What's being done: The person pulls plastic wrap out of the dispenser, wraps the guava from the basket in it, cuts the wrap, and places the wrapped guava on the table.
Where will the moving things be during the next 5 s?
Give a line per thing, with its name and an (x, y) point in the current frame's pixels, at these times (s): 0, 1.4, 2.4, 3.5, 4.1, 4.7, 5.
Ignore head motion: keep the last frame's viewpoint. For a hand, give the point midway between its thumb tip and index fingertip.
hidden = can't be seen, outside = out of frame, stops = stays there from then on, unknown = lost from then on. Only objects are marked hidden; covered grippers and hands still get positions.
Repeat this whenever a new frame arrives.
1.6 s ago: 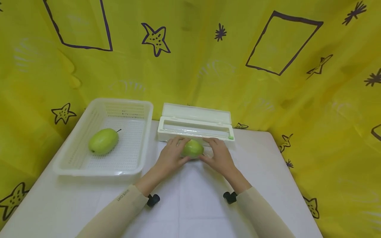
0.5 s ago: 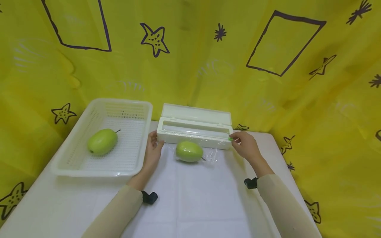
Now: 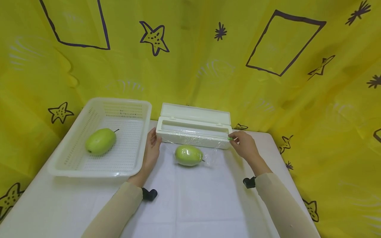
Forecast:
green guava: (189, 155) (189, 155) (189, 155) (185, 166) (195, 173) (193, 170) (192, 168)
clear plastic wrap sheet: (195, 154) (195, 154) hidden (185, 166) (193, 169) (194, 165) (192, 165)
small green cutter slider: (230, 138) (218, 136) hidden (161, 130) stops
left hand: (160, 133) (160, 132) (159, 133) (161, 140) (194, 167) (189, 164) (189, 163)
right hand: (233, 139) (221, 137) (161, 131) (181, 156) (208, 164) (203, 173) (198, 175)

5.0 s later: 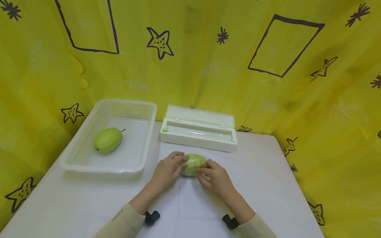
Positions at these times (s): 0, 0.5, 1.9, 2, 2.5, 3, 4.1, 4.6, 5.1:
green guava: (193, 165) (188, 165) (184, 167) (184, 168) (185, 169) (181, 171) (181, 169) (182, 165) (183, 165)
left hand: (191, 162) (192, 165) (187, 162) (185, 163) (186, 163) (184, 162) (184, 163) (193, 160) (194, 162)
right hand: (200, 174) (197, 174) (199, 163) (199, 161) (204, 159) (202, 157) (199, 161) (195, 164) (195, 166)

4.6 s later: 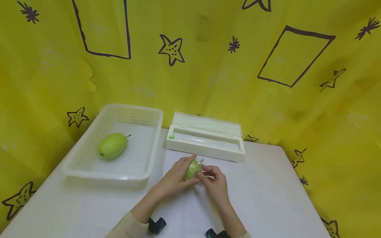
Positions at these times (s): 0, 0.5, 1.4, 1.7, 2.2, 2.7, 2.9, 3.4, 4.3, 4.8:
green guava: (193, 171) (194, 171) (190, 168) (190, 169) (195, 176) (201, 166) (197, 163) (196, 167) (195, 168) (194, 165)
left hand: (201, 167) (201, 169) (195, 162) (196, 166) (200, 171) (190, 156) (187, 153) (189, 154) (191, 157) (193, 155)
right hand: (202, 171) (202, 173) (196, 176) (194, 180) (206, 170) (221, 165) (216, 165) (212, 170) (210, 172) (214, 168)

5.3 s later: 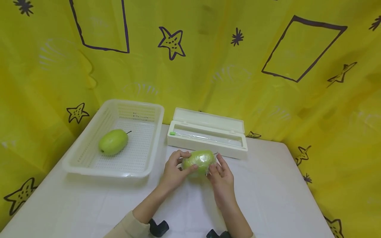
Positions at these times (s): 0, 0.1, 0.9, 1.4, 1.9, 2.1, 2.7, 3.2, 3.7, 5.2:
green guava: (199, 163) (201, 165) (193, 163) (190, 157) (194, 166) (194, 165) (192, 164) (196, 164) (195, 164) (197, 158)
clear plastic wrap sheet: (201, 163) (202, 165) (193, 164) (191, 157) (196, 167) (195, 166) (193, 164) (197, 165) (195, 165) (199, 160)
left hand: (197, 162) (196, 164) (199, 158) (196, 156) (202, 170) (199, 167) (201, 166) (196, 164) (191, 153) (188, 147)
right hand: (217, 159) (218, 160) (211, 161) (209, 163) (213, 166) (212, 167) (208, 166) (219, 163) stops

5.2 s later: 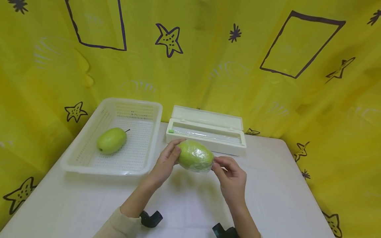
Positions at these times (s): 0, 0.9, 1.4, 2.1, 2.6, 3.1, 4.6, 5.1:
green guava: (195, 156) (196, 159) (195, 159) (194, 155) (218, 161) (233, 163) (268, 169) (268, 172)
clear plastic wrap sheet: (197, 157) (197, 161) (197, 162) (196, 156) (217, 161) (231, 163) (266, 170) (267, 173)
left hand: (186, 144) (192, 149) (195, 153) (190, 149) (208, 163) (223, 160) (264, 169) (264, 173)
right hand: (217, 163) (214, 166) (212, 167) (215, 158) (231, 159) (244, 165) (280, 168) (279, 170)

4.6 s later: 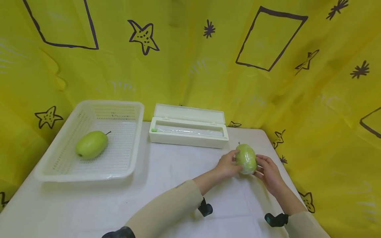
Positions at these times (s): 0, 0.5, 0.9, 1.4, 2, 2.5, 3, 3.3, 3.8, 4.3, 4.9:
left hand: (244, 160) (245, 163) (244, 164) (243, 162) (223, 143) (176, 127) (172, 123) (173, 128) (171, 128) (171, 126) (165, 128)
right hand: (259, 157) (258, 159) (258, 160) (259, 157) (243, 139) (214, 138) (216, 130) (215, 130) (213, 131) (213, 130) (213, 133)

